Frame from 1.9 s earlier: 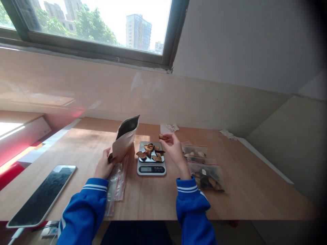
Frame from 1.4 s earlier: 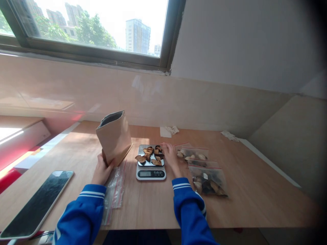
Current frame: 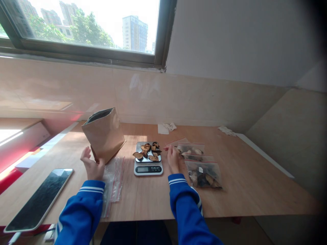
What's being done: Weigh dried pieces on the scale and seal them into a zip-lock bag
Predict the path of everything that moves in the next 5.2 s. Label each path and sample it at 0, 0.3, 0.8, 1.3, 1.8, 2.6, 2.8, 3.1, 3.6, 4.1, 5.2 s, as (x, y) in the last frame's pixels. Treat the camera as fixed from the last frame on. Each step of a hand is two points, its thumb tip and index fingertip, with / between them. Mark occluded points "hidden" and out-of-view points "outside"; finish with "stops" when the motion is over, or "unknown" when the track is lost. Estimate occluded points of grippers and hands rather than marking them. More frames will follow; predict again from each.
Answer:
clear zip-lock bag: (111, 182) (111, 182) (102, 184) (106, 176) (111, 161) (119, 160) (119, 161) (120, 161) stops
tan dried piece: (153, 158) (153, 158) (153, 158) (153, 158) (155, 157) (157, 157) (147, 151) (125, 161) (126, 161) (127, 161) hidden
left hand: (102, 157)/(89, 149) (101, 158)/(96, 158) (114, 186)/(113, 176) (115, 180)/(114, 171) (110, 159)/(109, 161) (113, 155)/(114, 154) stops
right hand: (171, 146)/(165, 150) (171, 146)/(165, 150) (171, 146)/(165, 150) (149, 164)/(145, 167) (151, 164)/(148, 159) (154, 156)/(157, 154) (144, 153)/(148, 148) (132, 156)/(132, 148) (141, 160)/(138, 159) (141, 159)/(140, 151) (142, 145)/(138, 140)

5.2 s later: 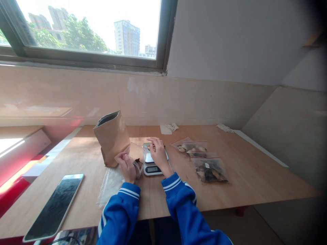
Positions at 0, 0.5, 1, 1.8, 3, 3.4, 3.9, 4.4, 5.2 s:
clear zip-lock bag: (134, 162) (134, 162) (135, 162) (134, 162) (158, 175) (163, 181) (164, 169) (158, 173) (157, 177)
orange-brown curled dried piece: (152, 147) (153, 151) (143, 145) hidden hidden hidden hidden hidden hidden
right hand: (151, 145)/(146, 141) (152, 154)/(149, 147) (139, 149)/(139, 140) (155, 147)/(155, 143) (175, 156)/(166, 151) (174, 156)/(164, 156) (181, 157)/(174, 158) (175, 161)/(170, 160) (175, 165)/(171, 166)

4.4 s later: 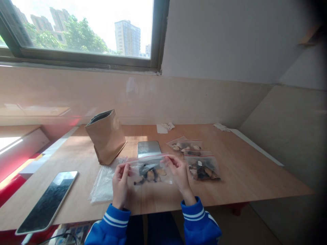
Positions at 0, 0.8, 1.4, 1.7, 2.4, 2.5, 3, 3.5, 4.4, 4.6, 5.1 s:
clear zip-lock bag: (148, 171) (149, 175) (149, 176) (149, 176) (150, 175) (150, 175) (150, 177) (150, 176) (150, 179) stops
left hand: (129, 166)/(129, 166) (133, 168)/(135, 167) (131, 168)/(133, 166) (132, 168)/(133, 168) (135, 170)/(135, 167) (136, 170)/(136, 168) (135, 170)/(135, 169) (137, 172)/(137, 169) (138, 173)/(138, 173) (139, 173)/(139, 172) (141, 175)/(142, 174)
right hand: (166, 159)/(162, 158) (167, 163)/(164, 164) (168, 165)/(164, 164) (168, 164)/(164, 165) (166, 166)/(164, 164) (165, 166)/(164, 165) (166, 166)/(165, 166) (164, 167)/(163, 165) (164, 168)/(162, 168) (164, 168)/(162, 168) (160, 171)/(159, 171)

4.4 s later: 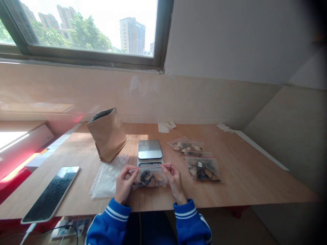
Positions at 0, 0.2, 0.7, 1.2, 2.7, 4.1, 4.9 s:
left hand: (138, 170)/(137, 171) (138, 170)/(138, 170) (140, 172)/(141, 172) (141, 173)/(142, 173) (146, 177)/(147, 177) (145, 169)/(145, 172) (111, 158)/(121, 157)
right hand: (163, 167)/(162, 167) (163, 167)/(161, 167) (159, 169)/(158, 170) (159, 170)/(159, 171) (152, 176)/(152, 175) (154, 168)/(151, 169) unknown

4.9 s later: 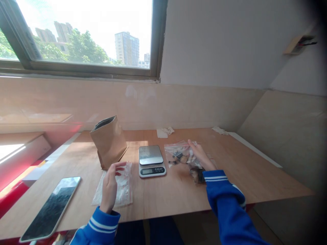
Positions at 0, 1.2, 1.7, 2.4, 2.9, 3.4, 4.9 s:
brown paper pouch with red label: (109, 142) (130, 162) (131, 165) (127, 163) (126, 157) (122, 147) (120, 146)
handful of dried pieces: hidden hidden hidden hidden (139, 157) (162, 145) (154, 154)
left hand: (115, 165)/(125, 164) (115, 164)/(116, 156) (115, 164)/(115, 156) (114, 164)/(115, 156) (112, 165)/(113, 156) (112, 163)/(110, 156) (112, 163)/(109, 157)

